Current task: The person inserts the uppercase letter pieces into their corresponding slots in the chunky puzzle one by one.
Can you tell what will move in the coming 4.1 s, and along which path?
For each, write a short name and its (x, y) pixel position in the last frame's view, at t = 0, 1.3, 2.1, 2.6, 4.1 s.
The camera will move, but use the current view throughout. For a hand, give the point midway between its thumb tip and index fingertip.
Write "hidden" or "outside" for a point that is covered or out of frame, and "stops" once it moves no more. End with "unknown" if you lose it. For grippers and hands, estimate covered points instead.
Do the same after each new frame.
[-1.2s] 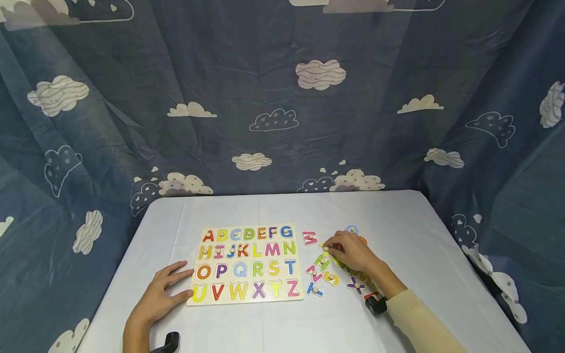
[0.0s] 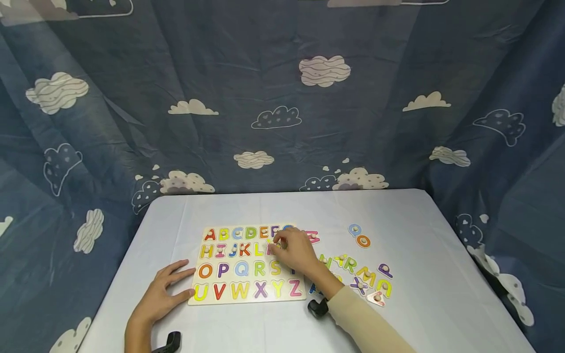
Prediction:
yellow-green letter L piece: (273, 246) (257, 248) stops
pink letter M piece: (313, 236) (313, 236) (310, 236) (312, 237) (301, 233)
right hand: (280, 244) (264, 246) (315, 231) (323, 233) (311, 232)

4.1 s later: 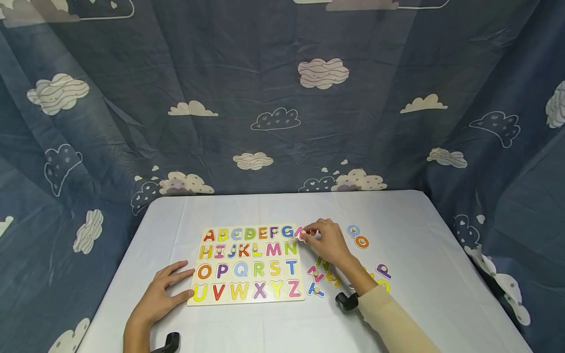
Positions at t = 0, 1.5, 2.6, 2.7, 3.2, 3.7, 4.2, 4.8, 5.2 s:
pink letter M piece: (300, 233) (272, 248) stops
green letter N piece: (322, 263) (322, 263) (322, 263) (322, 263) (322, 261) (319, 258) (305, 247) (290, 246) (288, 247)
right hand: (310, 232) (280, 246) (323, 242) (326, 246) (331, 261) (329, 256) (315, 246) (300, 246) (297, 246)

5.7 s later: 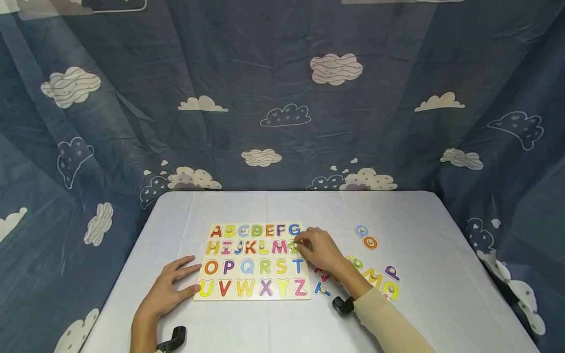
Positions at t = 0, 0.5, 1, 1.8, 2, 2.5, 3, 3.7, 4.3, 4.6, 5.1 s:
orange letter O piece: (370, 243) (370, 243) (370, 243) (370, 243) (370, 243) (370, 242) (370, 241) (341, 238) (284, 246) (263, 249) (223, 262)
right hand: (303, 244) (304, 243) (303, 245) (323, 240) (340, 237) (372, 238) (378, 242) (349, 238) (295, 246) (272, 249) (234, 261)

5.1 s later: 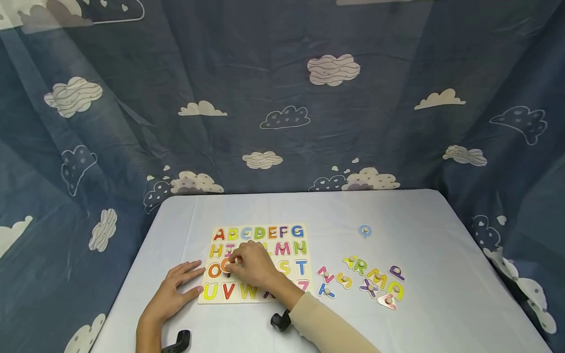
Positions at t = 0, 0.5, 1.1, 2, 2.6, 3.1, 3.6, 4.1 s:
orange letter O piece: (226, 265) (215, 271) stops
right hand: (237, 264) (226, 268) (222, 268) (262, 250) (325, 240) (373, 250) (403, 263) (401, 270)

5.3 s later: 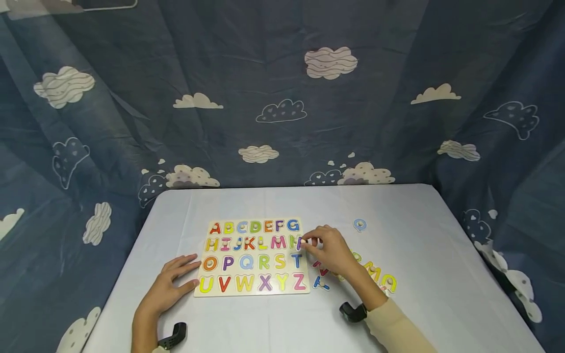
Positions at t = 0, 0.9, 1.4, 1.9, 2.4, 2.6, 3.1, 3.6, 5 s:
purple letter P piece: (299, 244) (236, 257) (227, 262) stops
right hand: (309, 242) (246, 254) (237, 258) (235, 260) (245, 250) (261, 242) (313, 220) (358, 211) (368, 219)

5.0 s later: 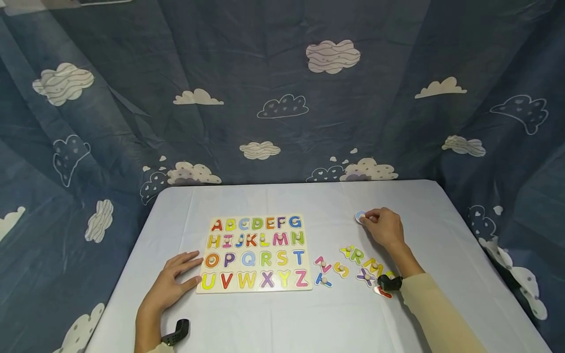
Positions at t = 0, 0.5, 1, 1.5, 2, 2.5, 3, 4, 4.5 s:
light blue letter Q piece: (360, 218) (336, 213) (295, 227) (260, 247) (247, 258) stops
right hand: (371, 216) (345, 214) (304, 228) (269, 246) (256, 258) (256, 257) (262, 254) (345, 236) (365, 244)

